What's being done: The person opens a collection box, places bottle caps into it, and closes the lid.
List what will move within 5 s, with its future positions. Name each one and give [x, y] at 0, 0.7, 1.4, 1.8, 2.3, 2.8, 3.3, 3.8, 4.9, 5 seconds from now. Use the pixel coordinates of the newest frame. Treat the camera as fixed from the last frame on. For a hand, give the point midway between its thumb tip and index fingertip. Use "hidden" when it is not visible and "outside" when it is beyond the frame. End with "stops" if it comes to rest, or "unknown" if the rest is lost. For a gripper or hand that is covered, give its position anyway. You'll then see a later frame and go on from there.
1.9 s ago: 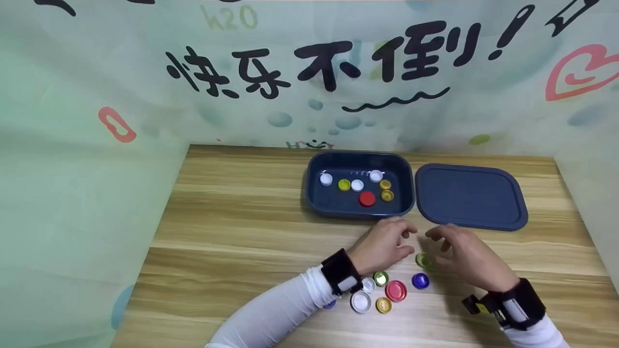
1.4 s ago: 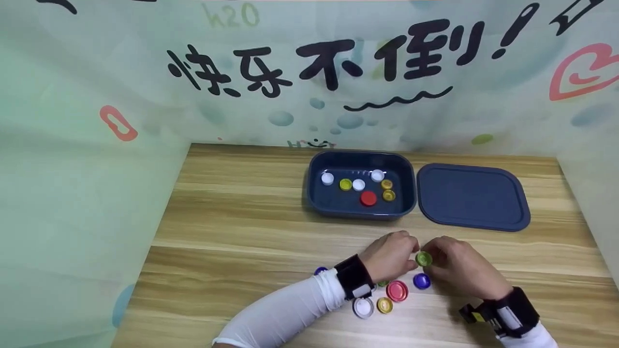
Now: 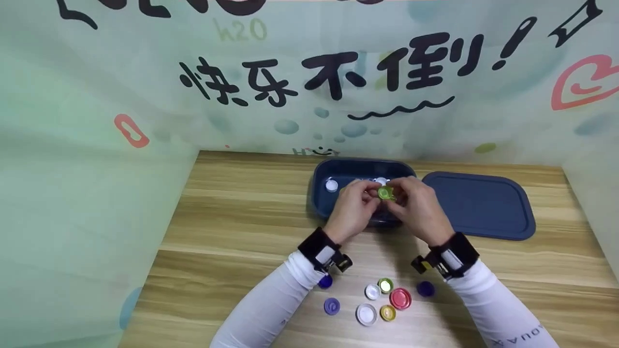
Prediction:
green bottle cap: [385, 285] [385, 285] [385, 285] [385, 285] [383, 277] [379, 256] [369, 214] [360, 197] [358, 210] [358, 210]
left hand: [377, 186] [370, 180] [380, 238] [374, 268] [377, 270] [374, 248] [362, 207] [354, 192] [326, 243] [323, 251]
right hand: [385, 187] [387, 183] [386, 243] [389, 269] [382, 272] [380, 251] [368, 210] [363, 193] [331, 254] [329, 259]

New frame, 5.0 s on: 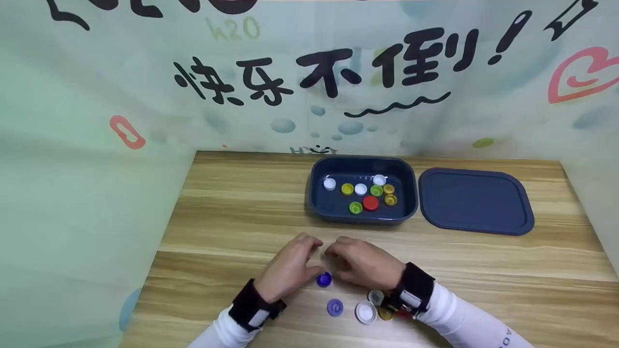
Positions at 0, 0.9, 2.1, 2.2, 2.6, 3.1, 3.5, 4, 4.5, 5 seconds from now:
dark blue bottle cap: [324, 279] [324, 263] [337, 196] [335, 194] stops
pale purple-blue bottle cap: [335, 307] [335, 307] [335, 307] [335, 307] [335, 307] [335, 307] [335, 307] [335, 307] [336, 277] [337, 236]
left hand: [321, 249] [318, 258] [330, 189] [330, 188] [328, 187] [332, 234] [332, 290] [327, 302] [328, 273] [332, 231]
right hand: [328, 257] [322, 258] [338, 191] [338, 189] [341, 191] [334, 236] [328, 292] [334, 301] [331, 274] [335, 231]

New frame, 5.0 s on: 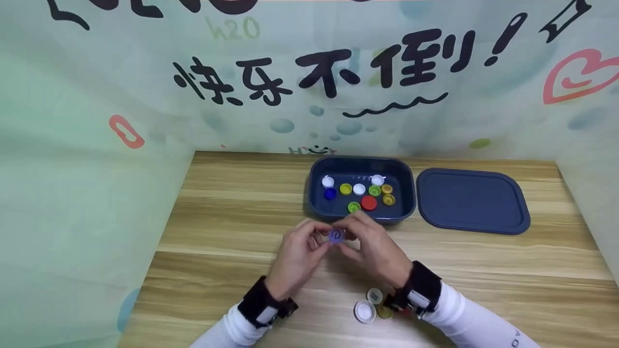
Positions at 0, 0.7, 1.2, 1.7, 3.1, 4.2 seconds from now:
pale purple-blue bottle cap: [336, 235] [335, 201] stops
small white bottle cap: [374, 296] [374, 296] [374, 296] [374, 296] [369, 275] [391, 205]
left hand: [330, 230] [329, 193] [329, 192] [351, 245] [365, 270] [384, 205]
right hand: [334, 231] [336, 195] [344, 196] [355, 240] [367, 270] [392, 200]

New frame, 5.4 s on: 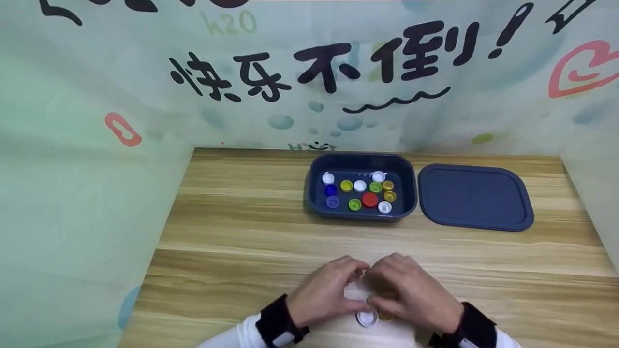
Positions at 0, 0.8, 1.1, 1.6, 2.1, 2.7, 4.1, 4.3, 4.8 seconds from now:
large white bottle cap: [366, 317] [367, 313] [367, 304] [367, 262] [367, 205] [366, 171] [350, 176] stops
left hand: [370, 282] [357, 309] [360, 299] [358, 256] [360, 199] [357, 165] [377, 262] [380, 282] [382, 300]
right hand: [365, 282] [364, 310] [362, 301] [363, 257] [365, 200] [367, 164] [388, 271] [391, 303] [386, 311]

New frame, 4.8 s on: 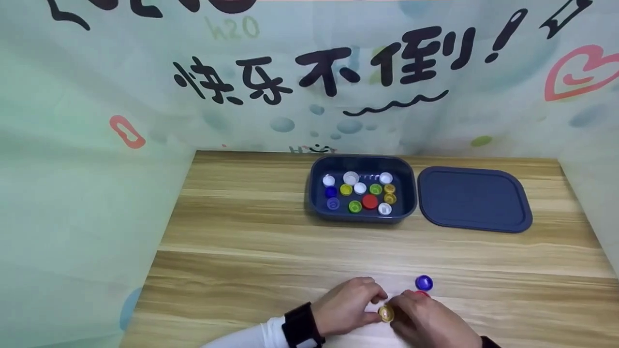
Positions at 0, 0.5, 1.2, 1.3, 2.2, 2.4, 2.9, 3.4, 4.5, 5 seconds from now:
golden yellow bottle cap: [386, 313] [385, 310] [379, 263] [378, 254] [350, 190] [347, 191] [344, 210] stops
left hand: [382, 301] [381, 303] [375, 258] [372, 248] [344, 182] [340, 180] [339, 181] [369, 214] [411, 296] [412, 297]
right hand: [386, 312] [383, 306] [377, 260] [376, 250] [352, 184] [350, 184] [362, 187] [398, 216] [419, 302] [413, 299]

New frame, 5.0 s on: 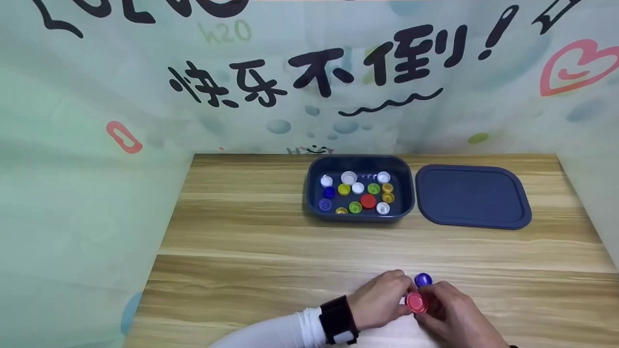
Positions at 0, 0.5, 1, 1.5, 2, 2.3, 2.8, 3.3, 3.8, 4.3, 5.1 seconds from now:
large red bottle cap: [416, 303] [414, 279] [397, 231] [374, 183] [369, 168] [365, 179] stops
dark blue bottle cap: [423, 280] [423, 280] [423, 280] [423, 280] [423, 280] [423, 280] [423, 280] [423, 280] [423, 281] [418, 278] [396, 237]
left hand: [411, 296] [410, 272] [390, 224] [368, 177] [359, 164] [355, 165] [372, 183] [407, 243] [414, 272] [414, 273] [391, 231]
right hand: [413, 298] [414, 276] [398, 225] [376, 177] [375, 163] [379, 164] [401, 185] [419, 242] [419, 272] [415, 272] [396, 232]

